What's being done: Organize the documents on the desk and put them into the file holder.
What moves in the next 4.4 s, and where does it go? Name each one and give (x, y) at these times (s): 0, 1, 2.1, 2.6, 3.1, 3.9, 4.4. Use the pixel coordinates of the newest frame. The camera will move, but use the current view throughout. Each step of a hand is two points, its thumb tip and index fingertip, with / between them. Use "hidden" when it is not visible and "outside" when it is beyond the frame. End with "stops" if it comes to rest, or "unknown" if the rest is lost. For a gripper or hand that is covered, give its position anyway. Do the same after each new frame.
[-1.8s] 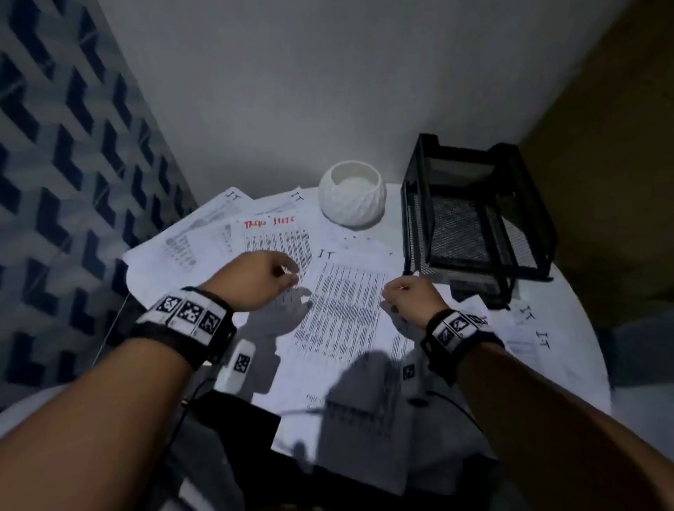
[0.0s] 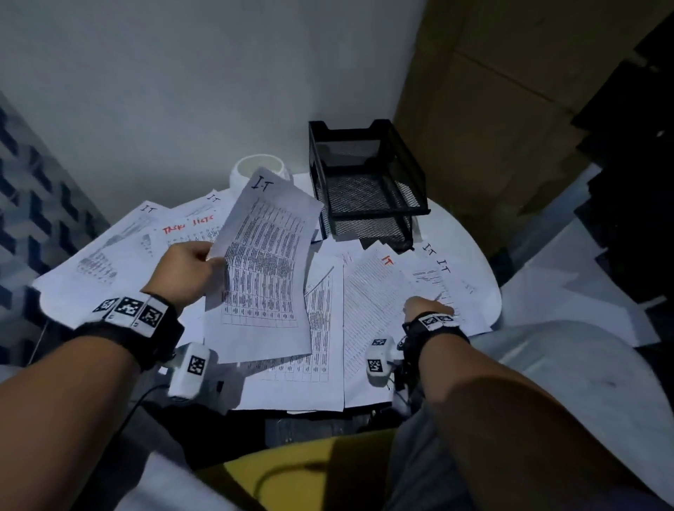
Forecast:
printed sheet marked I.T in black: (263, 263) (229, 214) hidden hidden hidden hidden hidden
printed sheet marked IT in red: (374, 311) (327, 231) (237, 260) (225, 259) hidden hidden hidden
printed sheet with a table: hidden hidden (310, 327) (341, 216) (284, 261) (250, 259) (215, 245)
printed sheet marked IT in black: hidden hidden hidden hidden hidden (336, 308) (344, 267)
left hand: (218, 263)/(224, 271) (206, 226)/(214, 228) (178, 256)/(189, 258) (172, 254)/(182, 256) (220, 237)/(235, 242) (202, 270)/(215, 256) (167, 260)/(180, 254)
right hand: (416, 302)/(429, 306) (381, 197)/(377, 179) (349, 293)/(340, 290) (393, 206)/(392, 202) (337, 256)/(337, 251) (368, 303)/(381, 294) (382, 236)/(371, 234)

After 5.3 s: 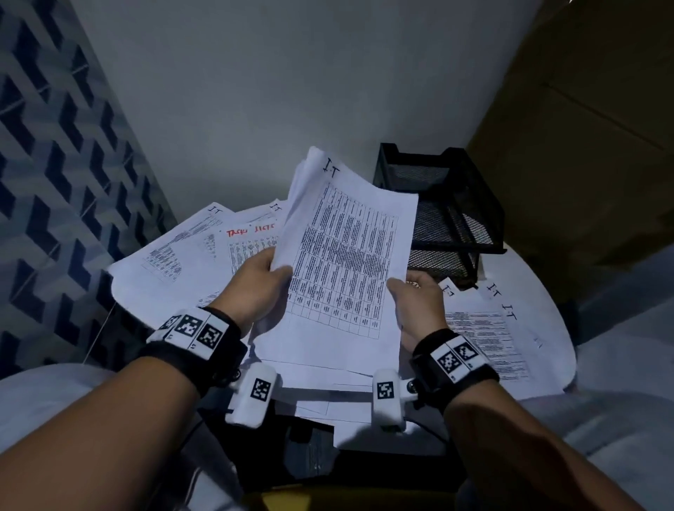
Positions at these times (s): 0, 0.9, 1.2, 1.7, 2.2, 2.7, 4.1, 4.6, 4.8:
printed sheet marked IT in black: (339, 263) (260, 235) (265, 236) (306, 274) (303, 227) hidden hidden hidden hidden
papers headed ADMIN in blue: hidden (339, 294) (397, 254) (414, 275) (380, 261) (362, 241) (354, 223) (388, 208) (401, 203)
left hand: (293, 263)/(298, 268) (210, 239)/(222, 239) (213, 239)/(226, 239) (267, 251)/(287, 246) (285, 261)/(300, 258) (293, 245)/(299, 247) (283, 239)/(285, 232) (289, 244)/(295, 240) (282, 246)/(290, 244)
right hand: (391, 284)/(395, 279) (377, 283)/(382, 288) (456, 228)/(458, 220) (450, 235)/(448, 225) (450, 239)/(449, 229) (422, 222)/(419, 215) (408, 290)/(398, 283) unknown

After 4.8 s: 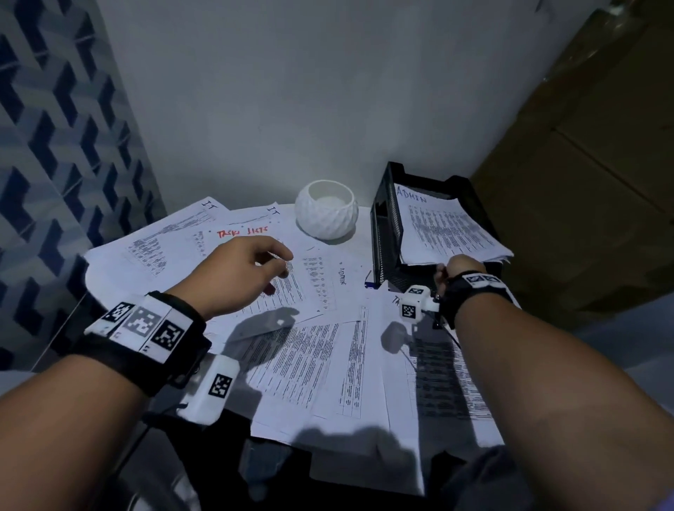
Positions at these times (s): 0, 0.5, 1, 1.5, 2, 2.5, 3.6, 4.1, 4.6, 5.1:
papers headed ADMIN in blue: (406, 227) (436, 219) (440, 226) stops
papers headed Tasks Lists in red: (272, 284) (272, 284) (272, 284) (272, 284) (284, 264) (276, 220) (278, 261) (337, 261) (339, 288) (308, 257)
printed sheet with small handwritten heading: (332, 282) (332, 282) (332, 282) (332, 282) (332, 282) (332, 282) (332, 282) (393, 305) (354, 375) hidden
left hand: (283, 260)/(293, 259) (274, 253)/(280, 259) (261, 255)/(265, 261) (255, 256)/(255, 263) (256, 267)/(253, 268) (264, 246)/(256, 265) (243, 244)/(243, 250) (291, 248)/(286, 260) (297, 252)/(295, 262) (263, 245)/(249, 218)

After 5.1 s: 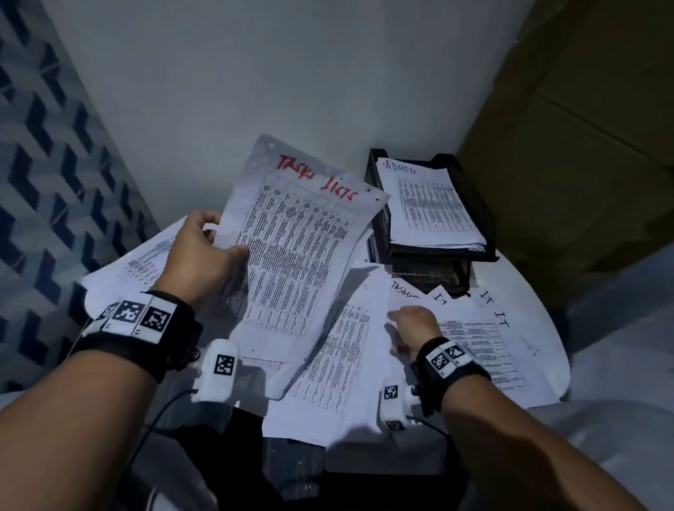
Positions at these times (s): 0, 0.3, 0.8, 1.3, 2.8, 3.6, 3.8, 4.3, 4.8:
papers headed Tasks Lists in red: (295, 253) (275, 268) (254, 261) (246, 260) (278, 178) hidden hidden hidden hidden
printed sheet marked IT in black: hidden hidden (379, 298) (398, 254) (276, 284) (271, 220) hidden hidden hidden
printed sheet marked I.T in black: hidden hidden hidden hidden (395, 331) (345, 278) (326, 297) (272, 285) (262, 286)
left hand: (247, 247)/(229, 222) (241, 264)/(240, 266) (214, 247)/(220, 251) (196, 251)/(207, 255) (224, 260)/(232, 266) (269, 252)/(275, 272) (295, 261)/(294, 270) (229, 266)/(237, 268) (220, 269)/(228, 270)
right hand: (390, 321)/(392, 319) (376, 334)/(380, 334) (401, 279)/(400, 298) (467, 236)/(458, 232) (428, 303)/(422, 303) (394, 288)/(390, 282) (377, 297)/(381, 286) (367, 338)/(386, 325) (354, 341)/(374, 326)

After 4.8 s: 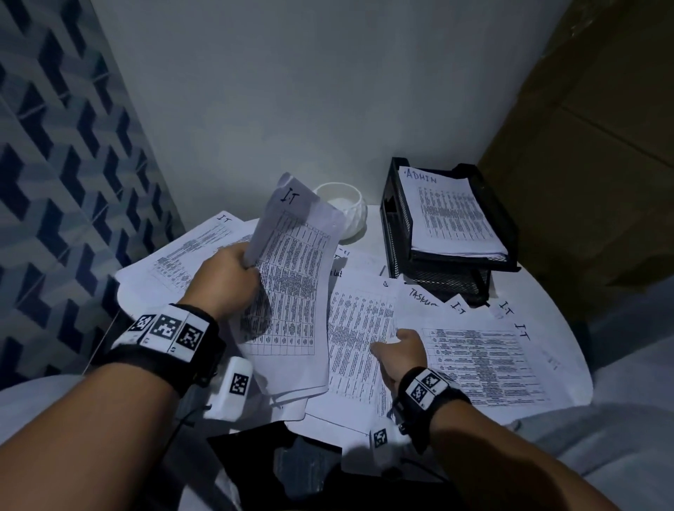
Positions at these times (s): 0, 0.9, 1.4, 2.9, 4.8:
printed sheet marked I.T in black: (290, 284) (278, 267) (287, 251) hidden hidden
papers headed Task List in black: (360, 342) (386, 284) (411, 246) (348, 291) (444, 206)
left hand: (251, 267)/(259, 269) (235, 252)/(244, 259) (245, 244)/(250, 251) (301, 271)/(312, 244) (304, 253)/(310, 254)
right hand: (373, 344)/(392, 331) (431, 282)/(422, 290) (460, 247)/(457, 240) (397, 291)/(394, 269) (468, 233)/(469, 229)

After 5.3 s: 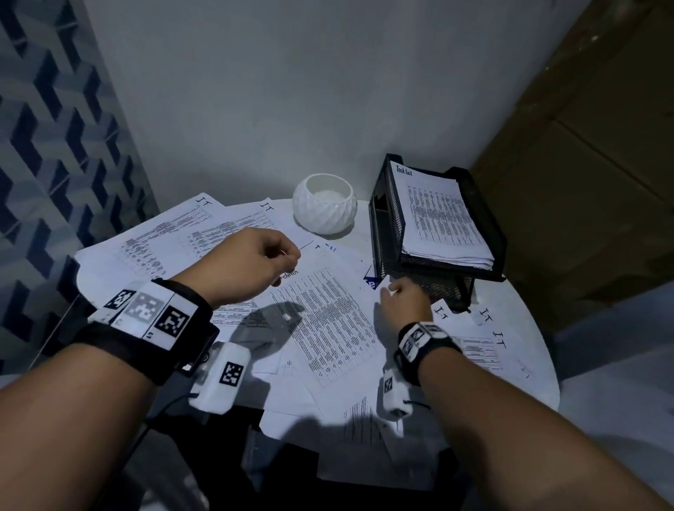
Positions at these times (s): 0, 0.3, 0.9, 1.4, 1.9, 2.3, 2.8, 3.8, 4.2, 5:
papers headed Admin in black: (326, 321) (326, 321) (341, 272) (328, 289) (324, 287) (324, 290) (350, 288) (339, 276) (339, 288) (359, 274)
printed list sheet marked IT: (479, 353) (479, 353) (479, 353) (477, 380) (400, 356) (400, 358) (406, 361) (383, 283) (389, 285) hidden
left hand: (294, 257)/(300, 261) (291, 266)/(295, 269) (302, 280)/(262, 238) (282, 281)/(274, 290) (279, 282)/(275, 287) (282, 282)/(277, 287) (294, 276)/(286, 281) (294, 265)/(289, 259) (298, 269)/(293, 262) (292, 255)/(291, 260)
right hand: (378, 290)/(386, 292) (374, 330)/(384, 305) (381, 312)/(379, 302) (411, 351)/(429, 340) (428, 346)/(458, 336) (432, 374)/(481, 357) (448, 312)/(449, 311) (451, 362)/(484, 362) (476, 374)/(491, 368) (487, 280)/(476, 271)

